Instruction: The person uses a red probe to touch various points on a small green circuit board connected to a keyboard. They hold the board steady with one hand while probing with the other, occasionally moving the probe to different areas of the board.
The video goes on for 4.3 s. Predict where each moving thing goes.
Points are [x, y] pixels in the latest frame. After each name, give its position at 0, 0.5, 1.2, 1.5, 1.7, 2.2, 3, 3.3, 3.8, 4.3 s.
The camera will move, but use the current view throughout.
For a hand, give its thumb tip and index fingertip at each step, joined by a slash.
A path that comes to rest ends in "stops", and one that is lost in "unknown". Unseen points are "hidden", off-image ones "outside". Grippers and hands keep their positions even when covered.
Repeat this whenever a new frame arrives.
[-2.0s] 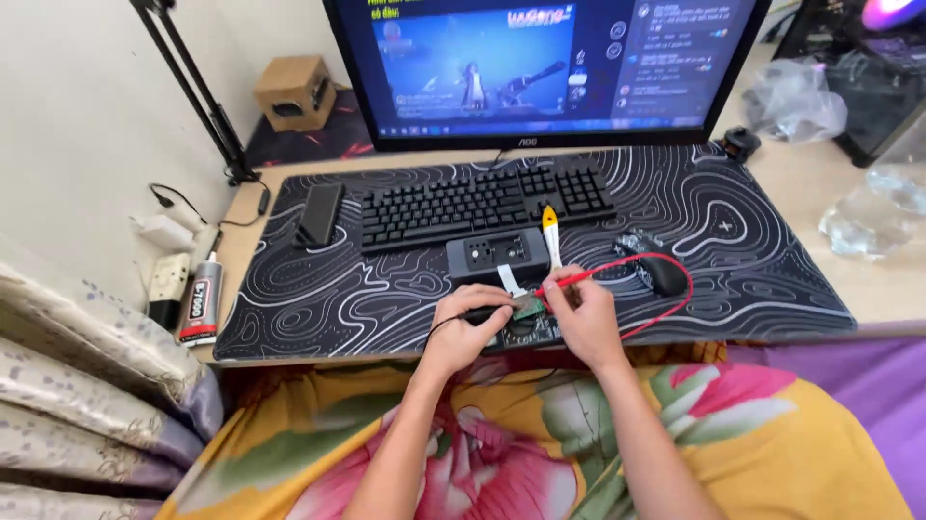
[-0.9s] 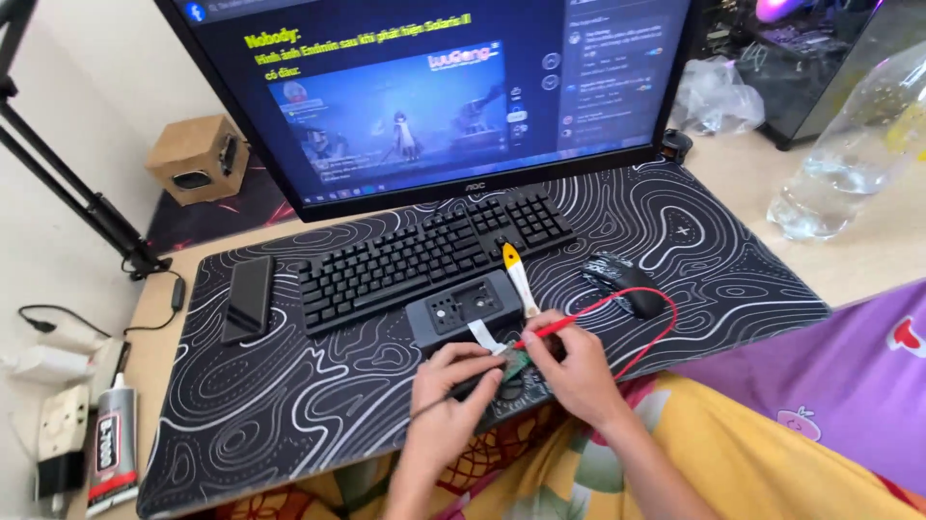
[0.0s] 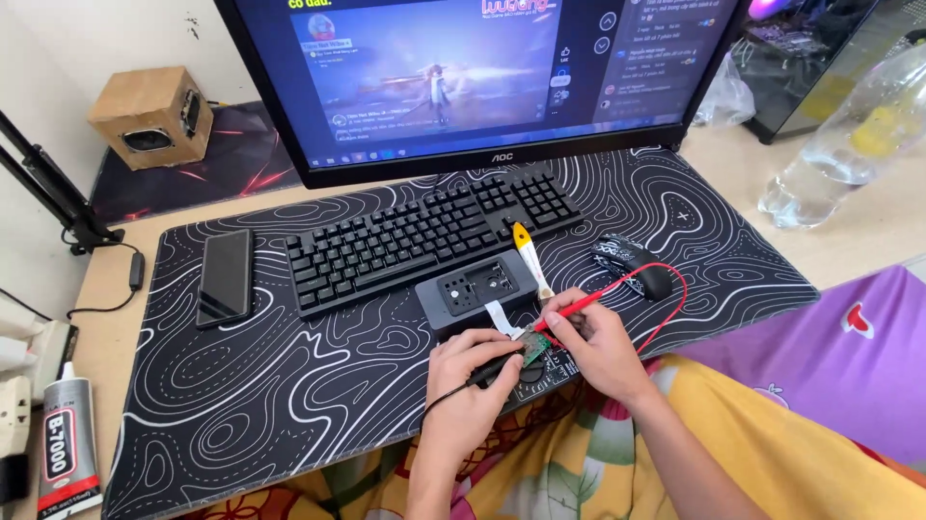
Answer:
red test probe: [572, 308] [649, 265] [634, 259] [636, 259] [636, 259] [635, 258] [637, 258] [636, 258] [590, 278] [563, 296]
black patterned computer mouse: [632, 269] [619, 256] [613, 261] [616, 261] [616, 261] [616, 260] [617, 258] [616, 258] [633, 258] [633, 258]
right hand: [549, 314]/[542, 319] [633, 254]/[619, 246] [617, 269]/[608, 251] [619, 270]/[610, 252] [616, 270]/[609, 251] [621, 268]/[608, 250] [622, 270]/[612, 247] [621, 270]/[611, 248] [581, 271]/[559, 292] [546, 296]/[539, 311]

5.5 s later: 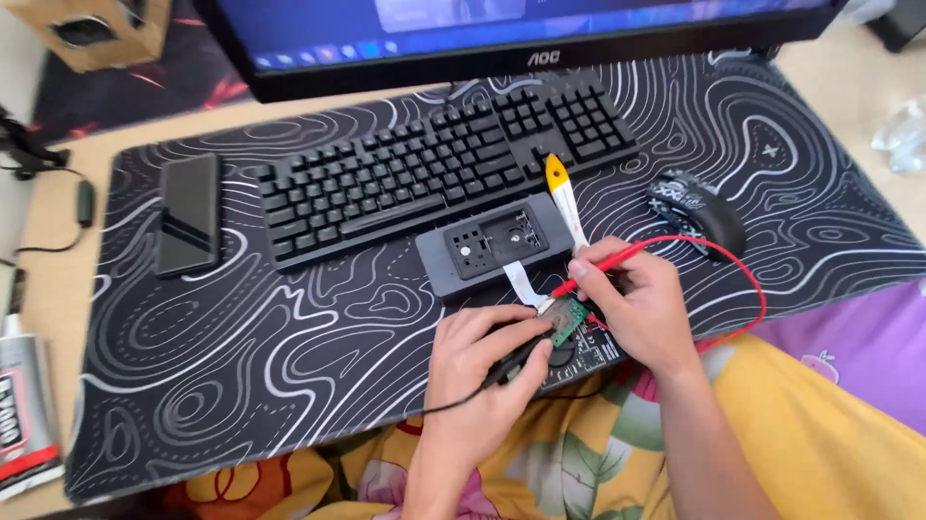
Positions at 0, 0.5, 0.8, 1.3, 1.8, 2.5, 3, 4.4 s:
small green circuit board: [564, 318] [559, 308] [557, 308] [554, 308] [555, 312] [532, 329] [539, 327] [552, 329]
left hand: [546, 345]/[552, 331] [545, 336]/[548, 319] [543, 335]/[545, 320] [540, 335]/[543, 318] [542, 336]/[545, 322] [530, 354]/[532, 335] [533, 353]/[537, 337] [540, 353]/[547, 336]

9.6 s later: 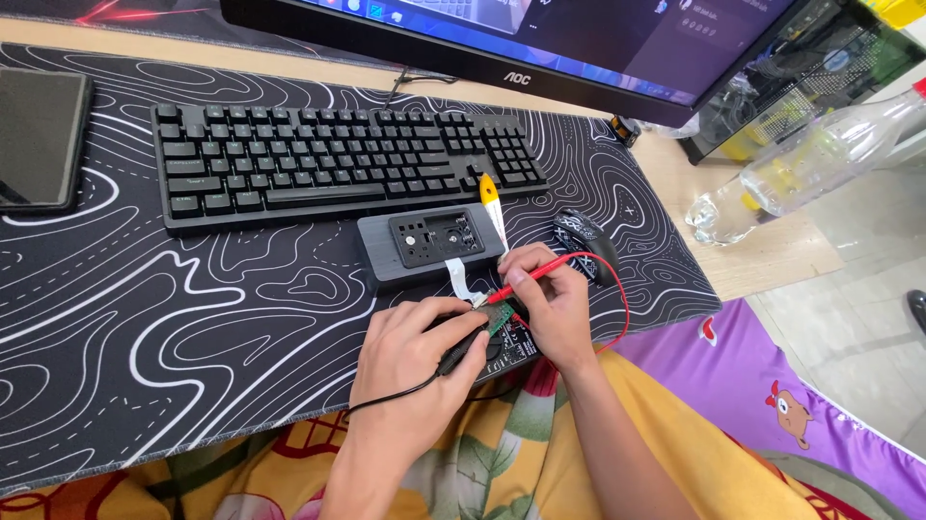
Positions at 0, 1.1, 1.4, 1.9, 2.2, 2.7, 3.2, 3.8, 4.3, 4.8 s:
right hand: [512, 268]/[505, 280] [514, 268]/[508, 280] [507, 275]/[506, 289] [506, 275]/[504, 292] [504, 280]/[503, 295] [503, 281]/[502, 297] [501, 279]/[500, 296] [502, 280]/[500, 296] [504, 276]/[495, 289] [497, 281]/[493, 295]

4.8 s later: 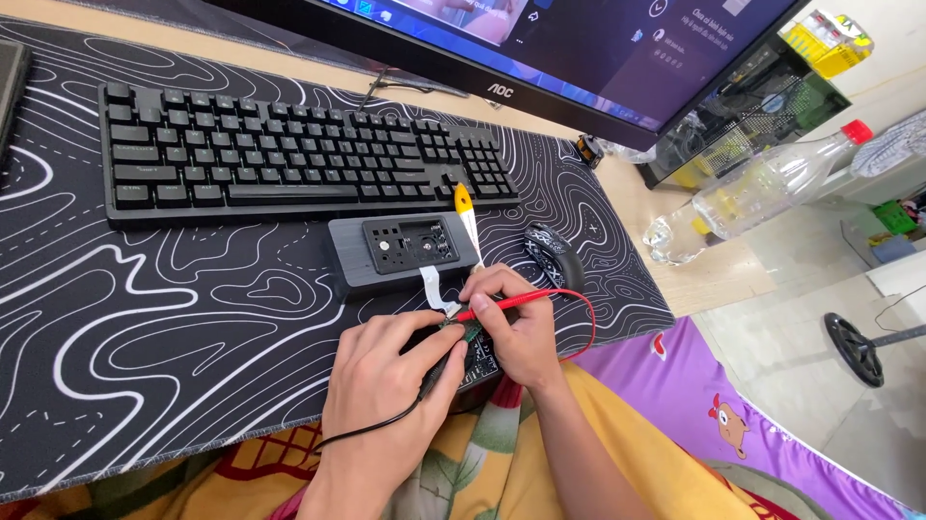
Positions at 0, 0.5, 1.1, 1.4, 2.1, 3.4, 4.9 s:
red test probe: [505, 303] [503, 298] [504, 294] [506, 288] [522, 304] stops
black test probe: [435, 374] [436, 373] [435, 376] [433, 378] [450, 361] stops
right hand: [474, 292]/[468, 306] [478, 286]/[470, 302] [478, 283]/[469, 299] [479, 277]/[470, 295] [486, 287]/[481, 297] [498, 282]/[491, 294] [497, 283]/[491, 295]

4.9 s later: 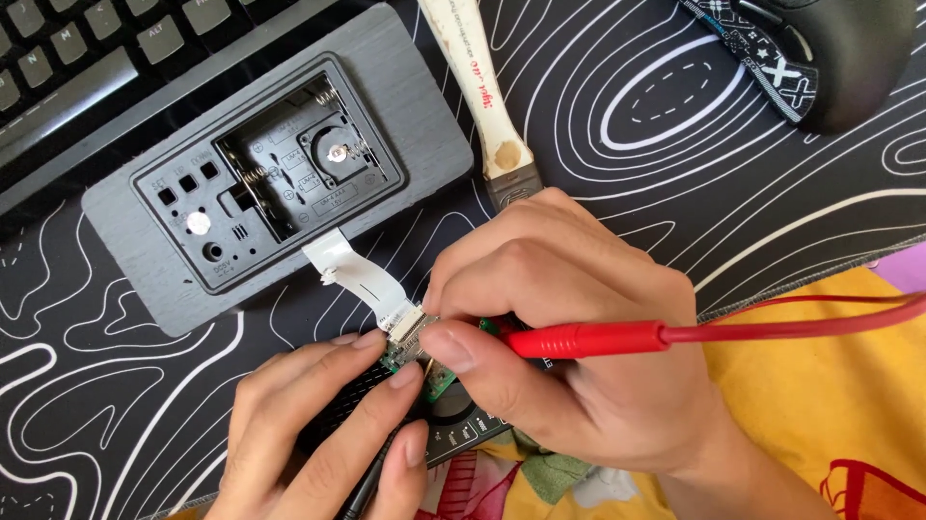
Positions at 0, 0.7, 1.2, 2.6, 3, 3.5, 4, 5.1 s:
red test probe: [557, 341] [565, 344] [534, 319] [531, 330] [531, 329] [533, 328] [543, 330] [564, 318]
black test probe: [368, 484] outside outside outside outside outside outside outside
small green circuit board: [424, 355] [423, 362] [412, 388] [366, 405] [360, 408] [376, 387] [382, 383] [390, 377]
left hand: [412, 415]/[418, 369] [403, 436]/[408, 386] [386, 465]/[393, 414] [365, 475]/[359, 431] [359, 470]/[354, 431] [369, 454]/[362, 415] [372, 449]/[367, 413] [379, 448]/[373, 407]
right hand: [434, 323]/[443, 332] [454, 331]/[450, 326] [442, 304]/[427, 310] [439, 302]/[454, 317] [444, 299]/[463, 302] [437, 299]/[453, 313] [446, 297]/[459, 303] [463, 285]/[474, 292]

